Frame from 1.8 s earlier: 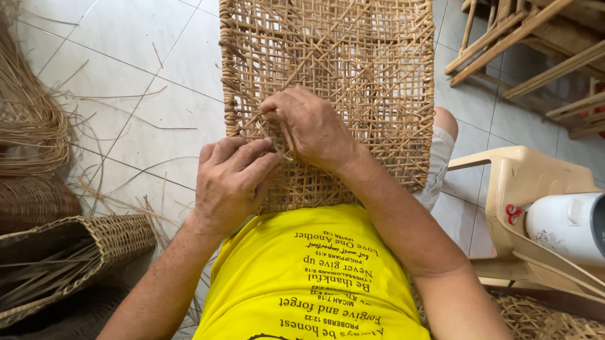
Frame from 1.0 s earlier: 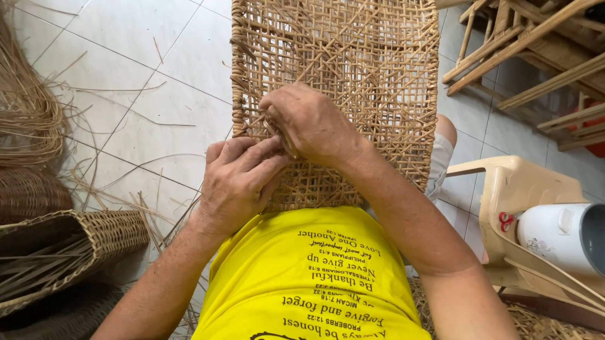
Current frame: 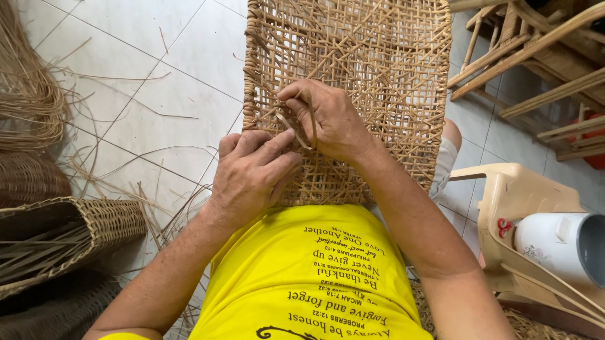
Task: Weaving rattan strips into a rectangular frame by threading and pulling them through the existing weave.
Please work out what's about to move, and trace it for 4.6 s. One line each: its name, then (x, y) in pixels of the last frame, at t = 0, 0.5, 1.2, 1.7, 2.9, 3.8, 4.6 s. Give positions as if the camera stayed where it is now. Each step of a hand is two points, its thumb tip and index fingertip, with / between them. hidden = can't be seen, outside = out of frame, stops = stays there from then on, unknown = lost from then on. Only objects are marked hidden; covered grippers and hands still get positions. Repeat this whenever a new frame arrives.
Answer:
thin rattan weaving strip: (308, 142) (271, 118) (282, 139) (290, 145) (311, 148) (307, 130) (297, 147)
left hand: (296, 161)/(295, 160) (265, 130)/(257, 112) (267, 125)/(254, 115) (262, 128)/(254, 118) (269, 117)/(268, 110) (281, 157)/(294, 148) (287, 173)/(289, 170)
right hand: (289, 101)/(280, 100) (268, 108)/(268, 107) (281, 102)/(271, 105) (283, 108)/(271, 107) (302, 118)/(290, 111) (300, 120)/(287, 109) (297, 128)/(281, 123)

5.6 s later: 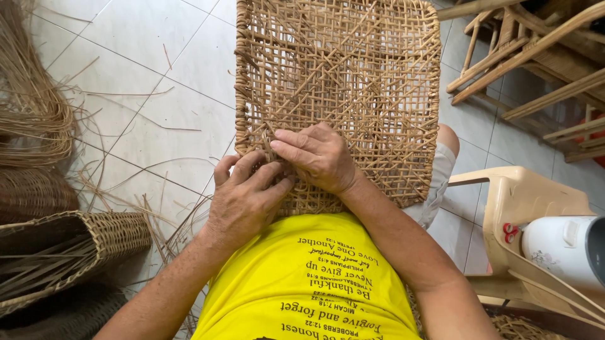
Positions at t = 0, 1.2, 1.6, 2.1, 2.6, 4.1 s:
thin rattan weaving strip: (280, 157) (273, 151) (301, 174) (306, 158) (304, 154) (285, 160)
left hand: (283, 186)/(287, 182) (291, 179)/(289, 174) (292, 184)/(291, 180) (291, 185)/(291, 181) (288, 184)/(287, 180) (250, 130)/(247, 121)
right hand: (290, 151)/(274, 146) (258, 132)/(260, 136) (284, 141)/(273, 139) (286, 128)/(275, 127) (281, 126)/(274, 123) (284, 123)/(274, 124)

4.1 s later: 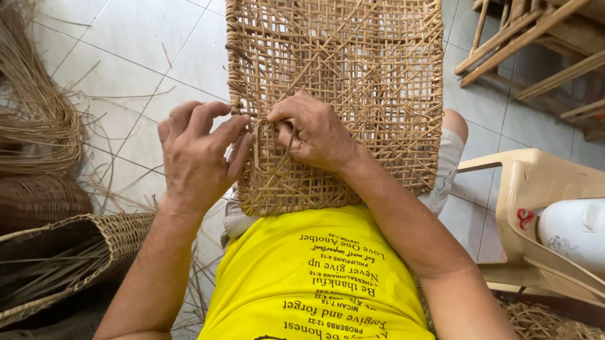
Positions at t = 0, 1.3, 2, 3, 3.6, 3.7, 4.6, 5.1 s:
left hand: (246, 131)/(242, 122) (242, 126)/(245, 120) (247, 118)/(245, 120) (241, 118)/(238, 114) (245, 120)/(241, 116) (246, 118)/(241, 119) (233, 95)/(228, 105) (248, 116)/(255, 110)

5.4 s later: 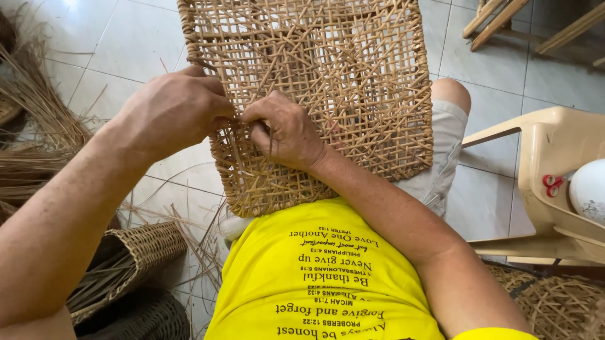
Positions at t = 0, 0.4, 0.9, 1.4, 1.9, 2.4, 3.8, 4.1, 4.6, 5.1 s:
thin rattan weaving strip: (268, 156) (268, 156) (266, 155) (259, 154) (261, 147) (251, 132) (243, 123) (245, 127) (216, 115) (150, 92)
left hand: (214, 123)/(227, 118) (200, 124)/(225, 111) (207, 118)/(211, 112) (222, 131)/(216, 112) (217, 119)/(210, 117) (222, 176)/(221, 146) (209, 116)/(203, 115) (208, 111)/(202, 115) (180, 101)/(179, 107) (47, 54)/(47, 61)
right hand: (257, 121)/(247, 120) (256, 122)/(248, 122) (253, 122)/(245, 127) (243, 122)/(235, 120) (239, 123)/(231, 126) (239, 120)/(235, 110) (235, 127)/(223, 115) (235, 127)/(227, 121) (241, 128)/(232, 126) (246, 128)/(228, 119)

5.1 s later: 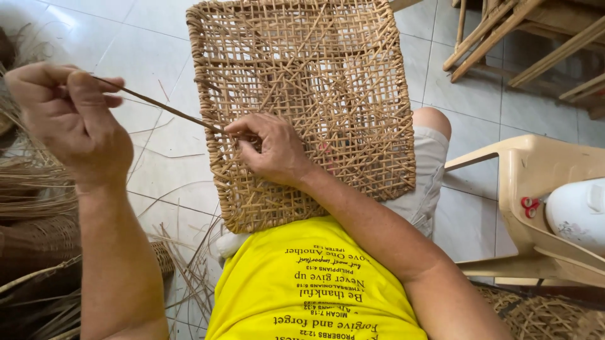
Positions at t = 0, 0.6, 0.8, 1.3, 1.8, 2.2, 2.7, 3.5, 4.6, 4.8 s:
thin rattan weaving strip: (161, 105) (161, 89) (166, 80) (155, 80) (154, 105) (136, 100) (172, 67) (164, 101) (150, 115) (147, 116)
left hand: (70, 67)/(69, 72) (164, 92)/(196, 94) (171, 81)/(200, 90) (158, 82)/(186, 93) (83, 43)/(101, 51) (136, 106)/(151, 87) (156, 66)/(171, 84) (197, 110)/(193, 112) (199, 117)/(194, 120) (197, 113)/(193, 116)
right hand: (247, 142)/(231, 132) (241, 134)/(220, 122) (239, 129)/(216, 117) (248, 129)/(230, 129) (249, 137)/(230, 123) (257, 131)/(248, 131) (248, 130)/(239, 127) (259, 135)/(242, 134) (364, 170)/(363, 145) (375, 157)/(385, 126)

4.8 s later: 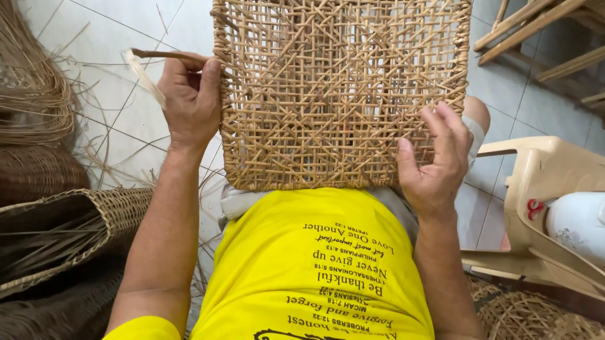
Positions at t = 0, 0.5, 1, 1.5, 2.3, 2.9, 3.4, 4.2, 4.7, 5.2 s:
rectangular woven rattan frame: (342, 74) (338, 78) (336, 86) (334, 83) (343, 76) (336, 69) (331, 73) stops
thin rattan weaving strip: (159, 55) (178, 64) (221, 171) (219, 135) (242, 134) (240, 132) (253, 111) (267, 122) (265, 130) (262, 142)
left hand: (216, 62)/(211, 65) (212, 60)/(211, 63) (235, 142)/(226, 139) (172, 120)/(151, 115) (225, 116)/(223, 92) (209, 124)/(223, 100) (232, 105)/(229, 72) (279, 143)/(282, 123) (276, 149)/(283, 125) (276, 154)/(284, 132)
right hand: (402, 141)/(422, 110) (407, 136)/(450, 99) (339, 139)/(339, 98) (260, 159)/(260, 153) (242, 153)/(236, 145) (250, 141)/(233, 131) (261, 105)/(244, 91) (267, 88)/(257, 77) (268, 93)/(254, 84) (257, 105)/(244, 95)

